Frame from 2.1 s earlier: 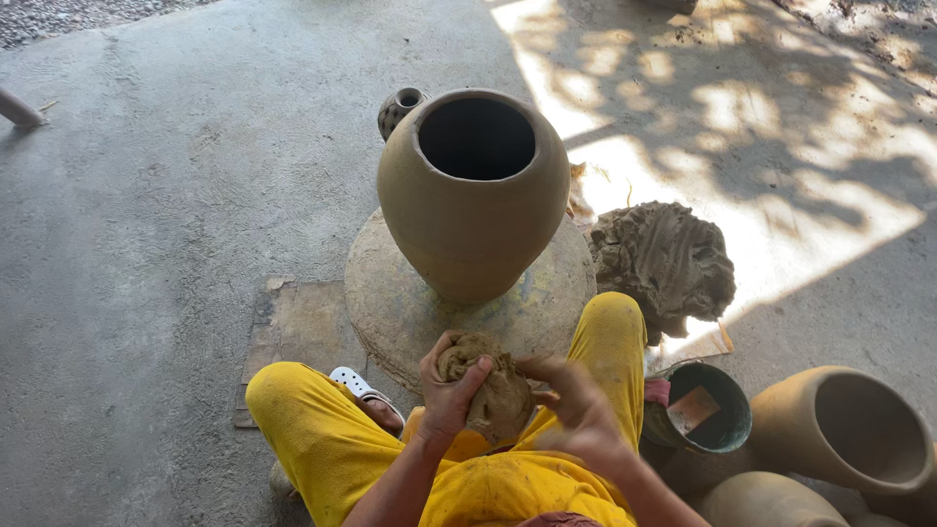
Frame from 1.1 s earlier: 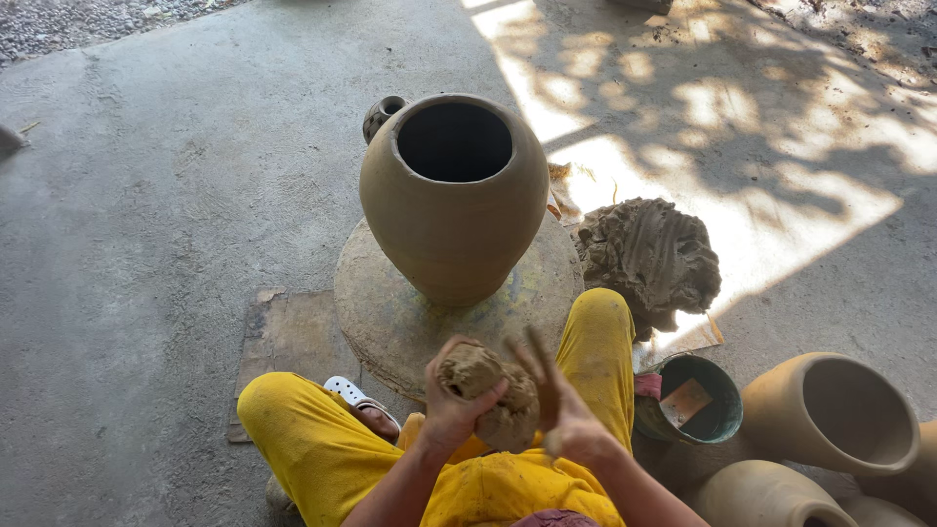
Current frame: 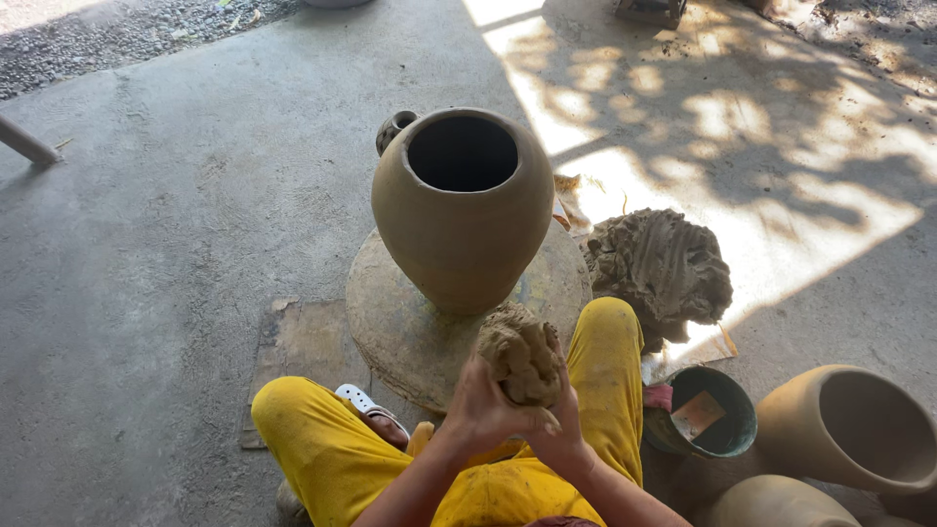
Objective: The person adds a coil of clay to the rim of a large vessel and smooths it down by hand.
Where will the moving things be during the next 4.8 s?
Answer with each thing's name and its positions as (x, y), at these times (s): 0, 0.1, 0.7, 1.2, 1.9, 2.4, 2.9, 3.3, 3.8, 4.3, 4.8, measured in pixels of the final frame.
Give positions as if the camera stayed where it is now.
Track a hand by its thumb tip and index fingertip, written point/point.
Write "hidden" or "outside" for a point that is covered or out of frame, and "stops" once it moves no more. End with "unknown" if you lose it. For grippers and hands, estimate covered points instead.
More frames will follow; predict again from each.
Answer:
hand-worked clay coil: (520, 356) (509, 357) (536, 338) (520, 323) (548, 335) (550, 310) (580, 305) (587, 310) (583, 290) (569, 296) (545, 303)
left hand: (552, 422)/(524, 333) (542, 399)/(527, 347) (560, 396)/(520, 294) (558, 375)/(536, 303) (569, 400)/(556, 351) (578, 383)/(538, 323) (574, 389)/(547, 305) (574, 413)/(576, 364) (573, 360)/(523, 280) (570, 411)/(554, 334) (554, 392)/(547, 346)
right hand: (500, 400)/(544, 335) (490, 420)/(544, 335) (519, 382)/(542, 334) (504, 416)/(522, 319) (561, 345)/(554, 224) (529, 307)/(567, 212) (553, 315)/(574, 260) (601, 323)/(575, 237) (558, 287)/(607, 230) (575, 281)/(555, 234) (537, 327)/(570, 201)

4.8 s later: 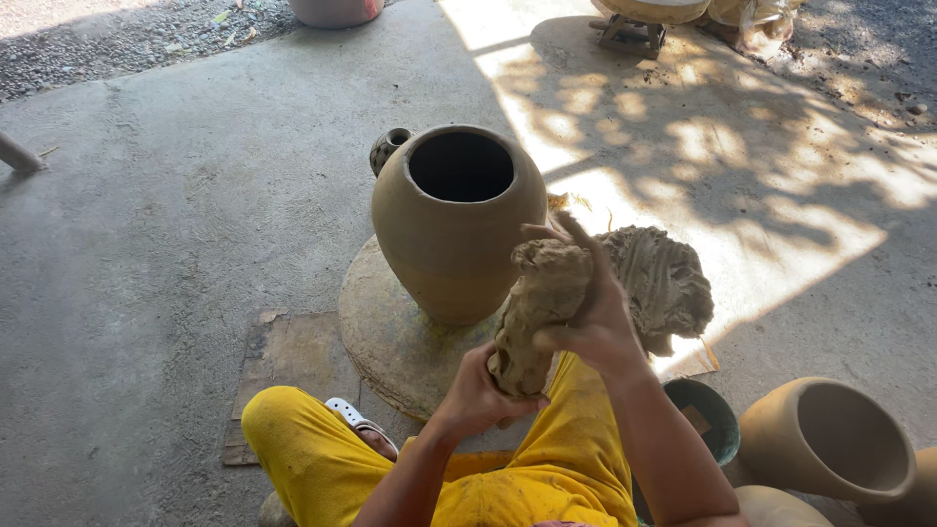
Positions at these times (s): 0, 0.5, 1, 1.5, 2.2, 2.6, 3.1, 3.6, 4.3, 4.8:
hand-worked clay coil: (536, 316) (524, 330) (520, 354) (537, 341) (549, 328) (555, 328) (564, 319) (525, 337) (538, 326) (541, 311)
left hand: (545, 404)/(537, 358) (557, 413)/(547, 355) (522, 416)/(476, 293) (545, 435)/(543, 321) (545, 440)/(552, 354) (555, 445)/(569, 395) (560, 425)/(548, 367) (537, 405)/(467, 320) (576, 385)/(545, 292) (573, 385)/(525, 284)
right hand: (530, 339)/(561, 217) (531, 354)/(510, 267) (498, 361)/(503, 311) (527, 327)/(534, 282) (553, 284)/(564, 243) (567, 278)/(580, 237) (586, 264)/(598, 219) (506, 313)/(513, 248) (518, 319)/(508, 258) (529, 285)/(523, 220)

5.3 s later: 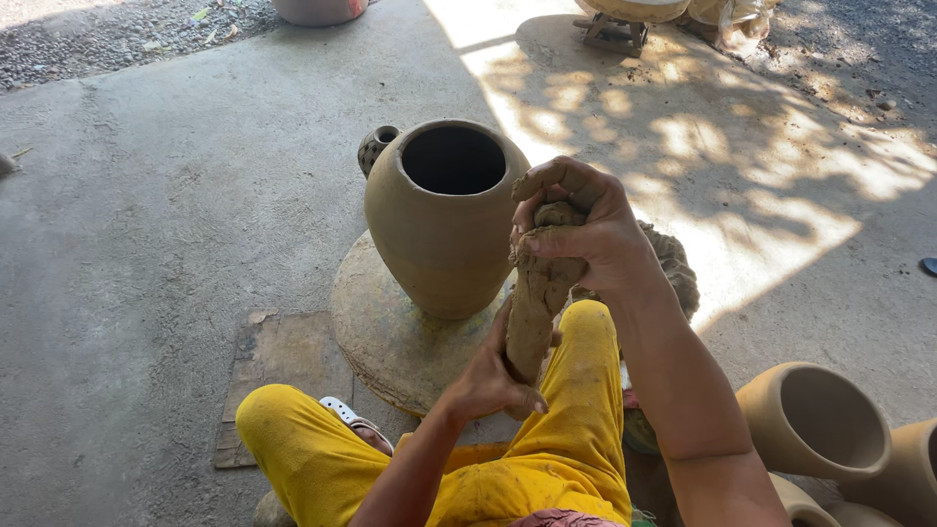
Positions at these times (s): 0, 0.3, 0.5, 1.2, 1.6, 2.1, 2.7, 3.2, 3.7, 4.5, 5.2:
hand-worked clay coil: (537, 300) (542, 299) (547, 300) (540, 320) (551, 326) (544, 330) (522, 340) (544, 335) (559, 324) (599, 304) (668, 246)
left hand: (546, 406)/(520, 298) (548, 398)/(520, 304) (553, 405)/(546, 342) (502, 435)/(501, 394) (486, 439)/(488, 370) (544, 393)/(539, 324) (522, 393)/(468, 281) (556, 420)/(547, 297) (564, 403)/(538, 306) (559, 402)/(553, 321) (533, 379)/(531, 338)
right hand: (530, 249)/(527, 194) (540, 239)/(542, 187) (550, 235)/(558, 185) (581, 247)/(595, 214) (606, 254)/(621, 228) (548, 295)/(556, 251) (504, 355)/(498, 285) (536, 316)/(543, 241) (560, 288)/(576, 215) (631, 238)/(661, 174) (718, 157)/(752, 105)

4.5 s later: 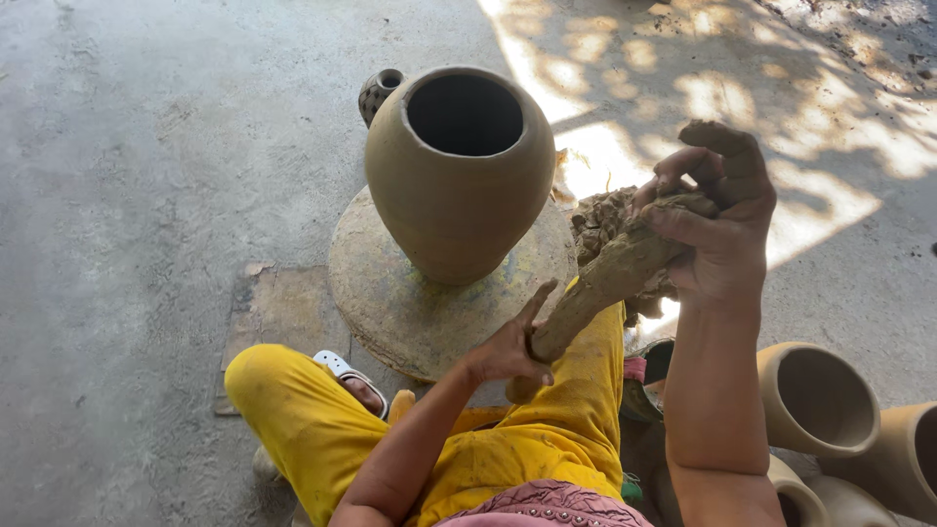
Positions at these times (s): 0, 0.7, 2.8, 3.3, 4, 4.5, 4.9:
hand-worked clay coil: (606, 283) (687, 224) (656, 104) (654, 82) (652, 30) (643, 29) (642, 44)
left hand: (556, 378)/(555, 295) (530, 353)/(530, 311) (450, 165)/(498, 66) (461, 171)/(500, 81) (493, 183)/(512, 86) (511, 182)/(514, 78) (373, 253)/(352, 251)
right hand: (650, 215)/(693, 144) (758, 128)/(807, 66) outside/(843, 5) outside outside outside unknown

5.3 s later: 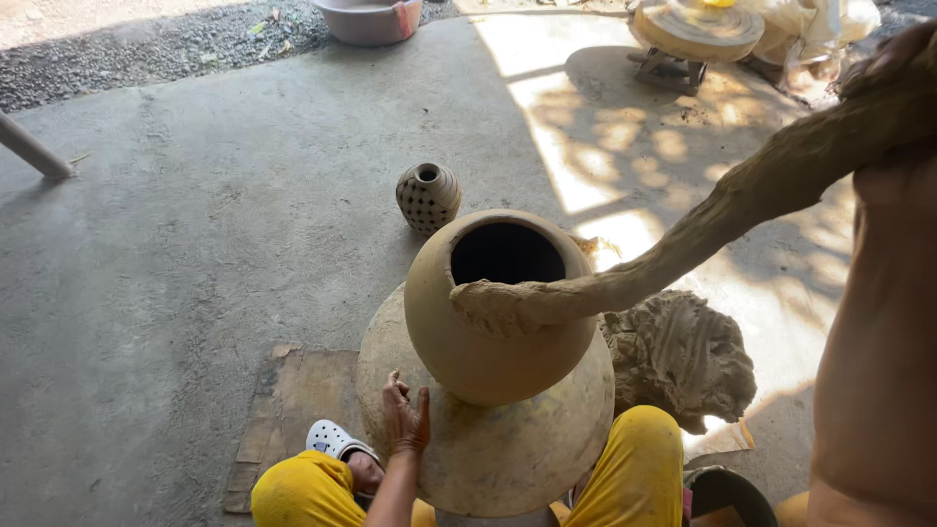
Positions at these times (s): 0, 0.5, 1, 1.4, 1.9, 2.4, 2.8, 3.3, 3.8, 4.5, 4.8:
hand-worked clay coil: (703, 231) (705, 257) (696, 245) (670, 251) (640, 267) (620, 282) (593, 296) (585, 303) (568, 304) (560, 303) (556, 305)
large clay vessel: (501, 307) (509, 314) stops
round pottery wheel: (486, 392) (496, 408) (491, 398) (493, 400) (497, 402) (501, 400) (500, 402) (504, 401) (499, 403) stops
left hand: (425, 384)/(392, 369) (485, 342)/(567, 251) (487, 348)/(576, 263) (488, 351)/(578, 259) (480, 346)/(559, 271) (483, 351)/(558, 271) (489, 348)/(568, 266) (484, 350)/(570, 266) (484, 357)/(575, 251) (493, 366)/(553, 251) (496, 363)/(550, 250)
right hand: (893, 84)/(904, 80) (885, 108)/(908, 96) (864, 124)/(898, 106) (831, 134)/(865, 116) (794, 155)/(828, 146) (771, 198)/(806, 174) (752, 215)/(785, 193) (727, 235)/(746, 210) (702, 241)/(719, 215) (669, 245)/(675, 228) (660, 253)/(661, 231)

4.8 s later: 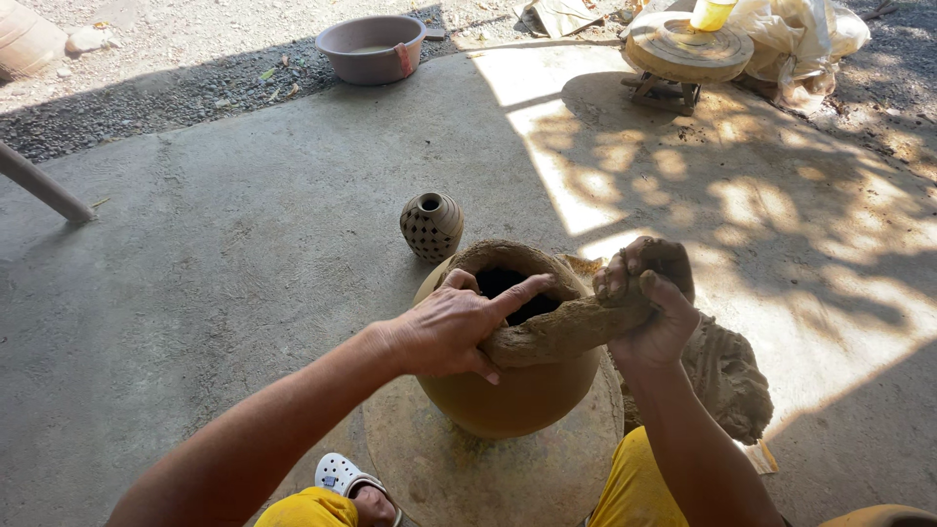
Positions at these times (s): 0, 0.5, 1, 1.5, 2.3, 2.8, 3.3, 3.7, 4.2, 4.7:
hand-worked clay coil: (549, 331) (541, 328) (534, 325) (526, 315) (517, 305) (512, 318) (526, 309) (516, 304) (519, 297) (519, 293)
large clay vessel: (507, 343) (500, 342) (497, 340) (497, 341) (505, 343) (505, 343) (505, 343) (505, 343) (510, 339) (556, 340)
round pottery wheel: (492, 429) (486, 428) (487, 426) (488, 426) (498, 423) (498, 423) (498, 423) (482, 425) (483, 423) (510, 423)
left hand: (492, 391)/(542, 276) (505, 389)/(542, 270) (519, 394)/(543, 268) (529, 395)/(536, 256) (524, 386)/(529, 265) (522, 397)/(535, 272) (516, 390)/(551, 278) (521, 385)/(538, 245) (522, 383)/(549, 240) (509, 391)/(557, 250)
right hand: (648, 278)/(649, 255) (625, 280)/(624, 262) (609, 283)/(613, 263) (588, 289)/(607, 257) (553, 343)/(542, 317) (769, 273)/(780, 234) (621, 349)/(661, 322) (548, 388)/(575, 365) (550, 399)/(580, 384) (619, 295)/(622, 252)

